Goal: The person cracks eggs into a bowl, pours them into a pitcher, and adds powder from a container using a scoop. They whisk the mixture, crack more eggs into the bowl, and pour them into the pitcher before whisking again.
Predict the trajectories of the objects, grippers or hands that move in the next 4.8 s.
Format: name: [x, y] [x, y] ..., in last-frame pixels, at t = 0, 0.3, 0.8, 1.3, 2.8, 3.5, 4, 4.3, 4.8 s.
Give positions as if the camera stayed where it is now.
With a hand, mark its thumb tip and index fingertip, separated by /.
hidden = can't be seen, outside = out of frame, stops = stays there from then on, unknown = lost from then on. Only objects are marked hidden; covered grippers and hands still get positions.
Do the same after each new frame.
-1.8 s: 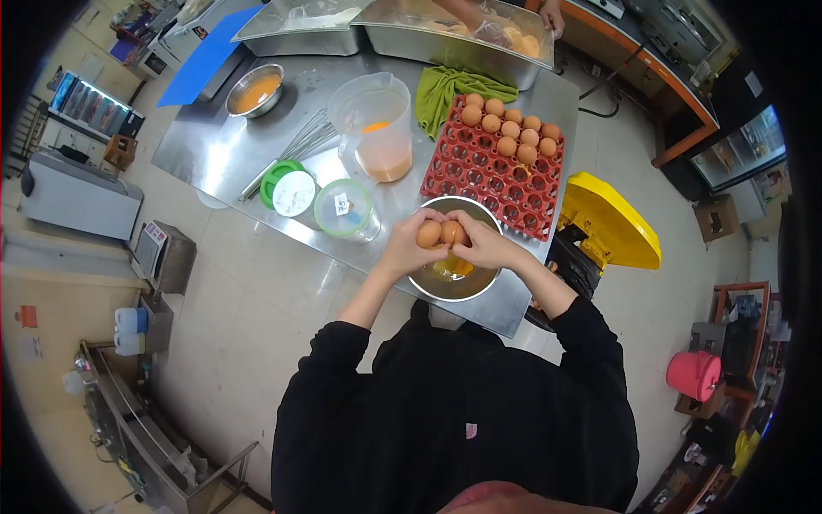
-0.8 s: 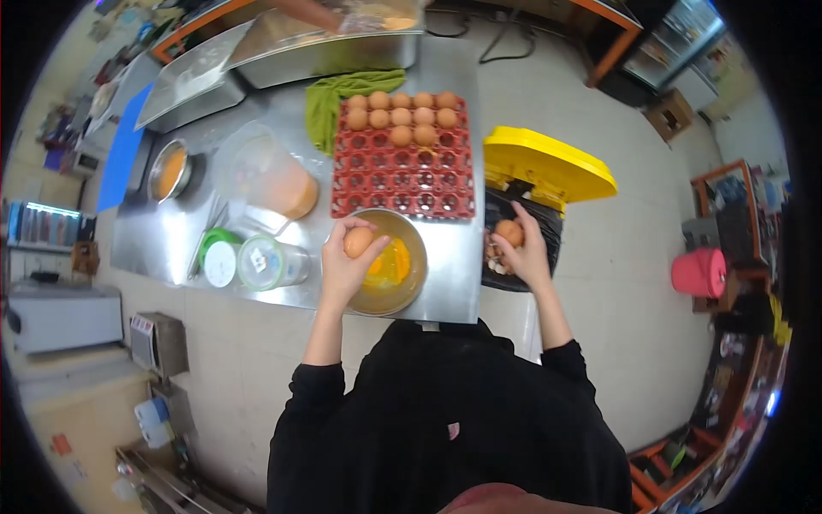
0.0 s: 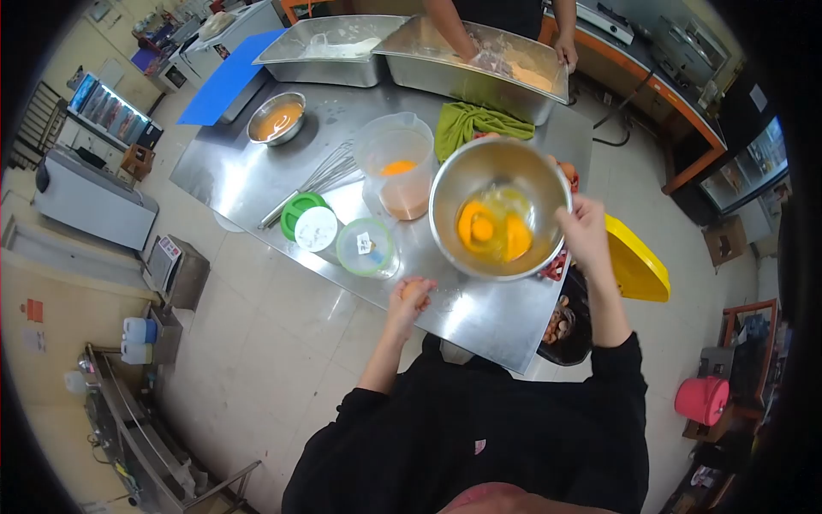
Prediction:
steel mixing bowl: [500, 208] [465, 101] [384, 91] [484, 264] [470, 285] stops
brown egg: [414, 293] [426, 298] [406, 297] [396, 288] [505, 210] [454, 261] [443, 263] [433, 267] [489, 272]
brown egg: [564, 186] [564, 186] [564, 186] [564, 186] [523, 216] [481, 257] [472, 264] [485, 261] [581, 303]
left hand: [426, 282]/[422, 280] [442, 295]/[437, 289] [423, 291]/[420, 285] [406, 277]/[405, 276] [502, 187]/[514, 196] [474, 269]/[473, 248] [459, 272]/[459, 253] [449, 275]/[446, 257] [511, 281]/[500, 266]
right hand: [557, 210]/[548, 211] [521, 93]/[529, 99] [410, 101]/[415, 100] [532, 281]/[527, 273] [526, 219]/[532, 204] [483, 271]/[477, 247] [487, 278]/[471, 251] [494, 273]/[482, 248] [573, 303]/[592, 285]

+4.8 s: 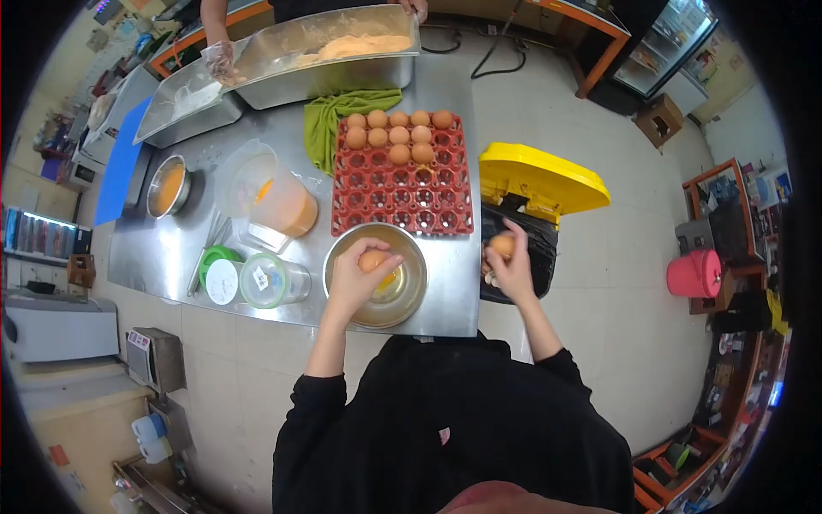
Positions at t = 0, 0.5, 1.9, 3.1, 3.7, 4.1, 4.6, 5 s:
brown egg: [374, 261] [364, 275] [345, 251] [398, 250] hidden hidden hidden hidden
brown egg: [442, 120] [442, 120] [365, 247] [435, 242] [548, 254] [551, 264] [551, 243] [458, 190]
brown egg: [420, 118] [420, 118] [420, 118] [420, 118] [420, 118] [422, 116] [424, 112] [393, 214]
left hand: [399, 261]/[385, 250] [362, 257]/[362, 259] [346, 254]/[341, 244] [401, 266]/[391, 222] [526, 235]/[512, 212] [432, 120]/[416, 109] [415, 100]/[425, 109] [377, 201]/[397, 198]
right hand: [491, 251]/[506, 225] [453, 128]/[457, 107] [353, 263]/[336, 234] [416, 250]/[409, 230] [536, 250]/[546, 243] [539, 259]/[547, 255] [555, 230]/[544, 230] [455, 188]/[451, 174]

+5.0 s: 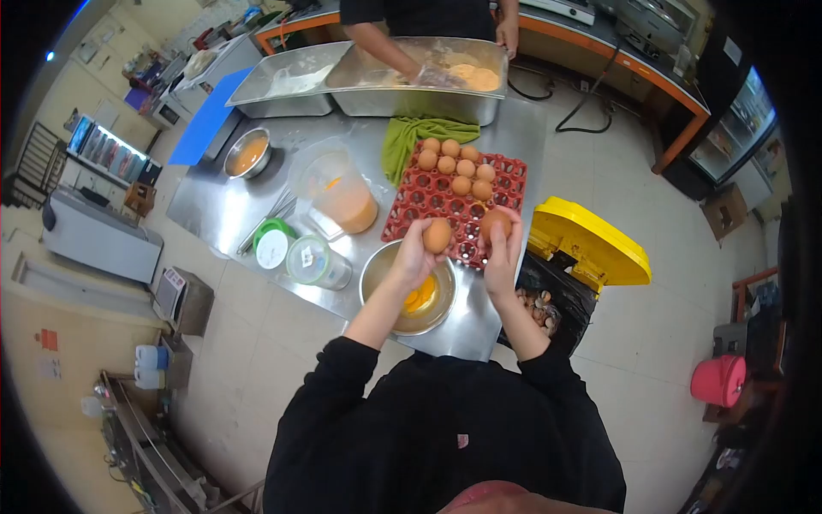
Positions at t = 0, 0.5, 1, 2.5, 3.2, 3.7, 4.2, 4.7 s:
brown egg: [496, 227] [427, 268] [420, 273] [560, 322] [492, 247] [423, 218] [405, 238] [402, 269]
brown egg: [437, 235] [395, 260] [395, 273] hidden hidden hidden hidden hidden
brown egg: [461, 185] [461, 185] [461, 185] [463, 183] [433, 203] [412, 217] [382, 235] [384, 270]
left hand: [426, 220]/[445, 223] [388, 245]/[398, 245] [404, 286]/[397, 253] [466, 189]/[466, 169] [422, 193]/[438, 196] [402, 208]/[421, 205] [402, 246]/[386, 220] [399, 282]/[386, 257]
right hand: [493, 225]/[495, 212] [415, 257]/[412, 250] [410, 283]/[403, 258] [550, 315]/[561, 308] [497, 233]/[488, 236] [420, 218]/[430, 203] [409, 237]/[400, 233] [404, 284]/[397, 260]

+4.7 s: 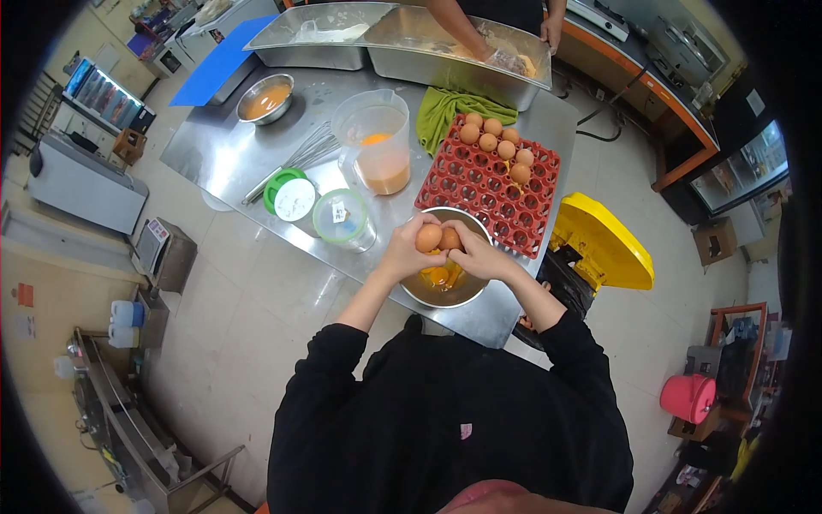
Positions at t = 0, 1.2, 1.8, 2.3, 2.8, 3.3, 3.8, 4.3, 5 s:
steel mixing bowl: [443, 260] [443, 260] [442, 257] [454, 109] [375, 66] [380, 75] [452, 264] [452, 257] [452, 257]
brown egg: [451, 238] [554, 270] hidden hidden hidden hidden hidden hidden hidden
brown egg: [429, 236] [448, 223] [378, 251] [404, 268] [390, 270] [390, 263] [382, 250] [486, 172] [496, 180]
left hand: [446, 251]/[437, 223] [468, 235]/[454, 216] [396, 250]/[385, 244] [422, 267]/[417, 264] [409, 269]/[403, 264] [407, 262]/[401, 259] [400, 249]/[384, 241] [492, 183]/[484, 164] [434, 128]/[424, 127]
right hand: [450, 253]/[443, 228] [540, 273]/[558, 248] [483, 259]/[478, 257] [514, 105]/[513, 112] [395, 48]/[402, 48] [424, 89]/[433, 94] [489, 271]/[488, 277] [513, 243]/[522, 246] [535, 258]/[534, 249]

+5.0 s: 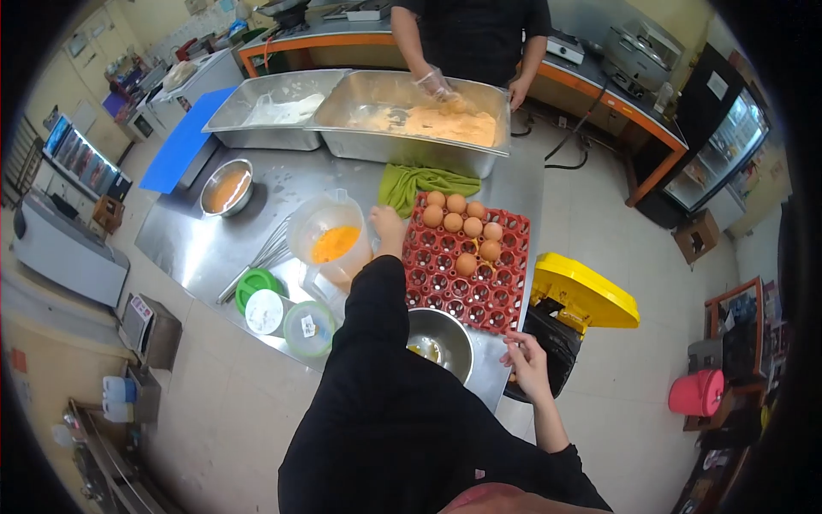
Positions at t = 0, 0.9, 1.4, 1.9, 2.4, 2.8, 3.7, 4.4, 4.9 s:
clear plastic powder container: [315, 332] [315, 332] [315, 332] [315, 332] [315, 332] [315, 332] [321, 364] [281, 393] [303, 391]
green-rimmed clear lid with label: [310, 329] [310, 329] [310, 329] [310, 329] [310, 329] [310, 329] [323, 358] [337, 322] [334, 314]
blue measuring scoop: hidden hidden hidden hidden hidden hidden hidden [267, 399] [287, 400]
green cloth: [415, 184] [427, 187] [418, 190] [396, 209] stops
left hand: [396, 210]/[386, 209] [388, 180]/[380, 194] [386, 239]/[395, 232] [262, 391]/[274, 372] [273, 434]/[291, 446] [329, 420]/[294, 397] [337, 383]/[310, 345] [287, 412]/[251, 382] [304, 407]/[265, 380]
right hand: [510, 345]/[509, 335] [390, 185]/[396, 188] [380, 193]/[373, 178] [384, 265]/[387, 264] [293, 349]/[324, 347] [296, 362]/[294, 330] [314, 396]/[276, 371] [305, 356]/[322, 333] [293, 408]/[295, 401]

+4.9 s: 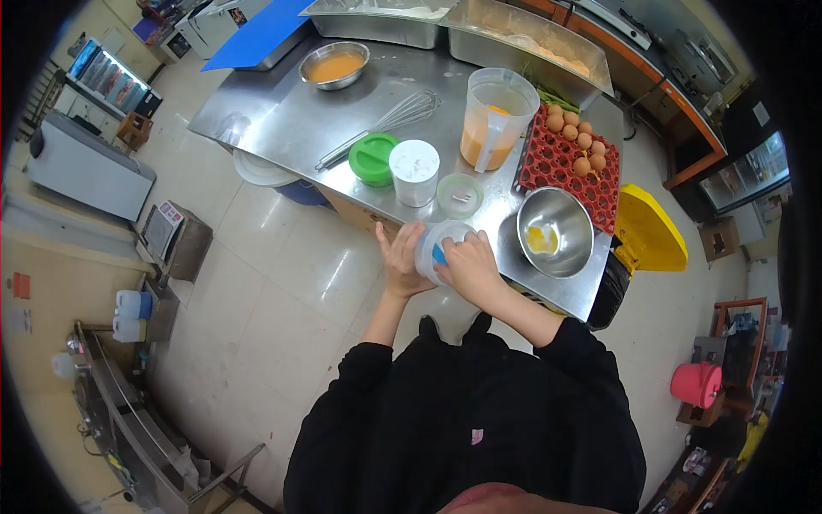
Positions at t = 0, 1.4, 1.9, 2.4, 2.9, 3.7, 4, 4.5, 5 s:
clear plastic powder container: [444, 253] [444, 244] [465, 226] [481, 222] [476, 213] [480, 216] [476, 224] [456, 235] [409, 269]
blue measuring scoop: [439, 254] [483, 251] [519, 95] [487, 202] [507, 215] [535, 184] [528, 85] [469, 224] [410, 265]
left hand: [450, 268]/[421, 227] [447, 271]/[424, 219] [475, 255]/[448, 202] [496, 242]/[474, 185] [485, 237]/[462, 183] [488, 244]/[468, 185] [486, 253]/[462, 196] [470, 260]/[440, 211] [429, 291]/[395, 257]
right hand: [448, 263]/[452, 255] [510, 253]/[503, 248] [539, 126]/[536, 114] [507, 209]/[502, 205] [529, 208]/[523, 207] [558, 184]/[551, 183] [544, 109]/[541, 101] [484, 201]/[477, 193] [469, 224]/[441, 183]

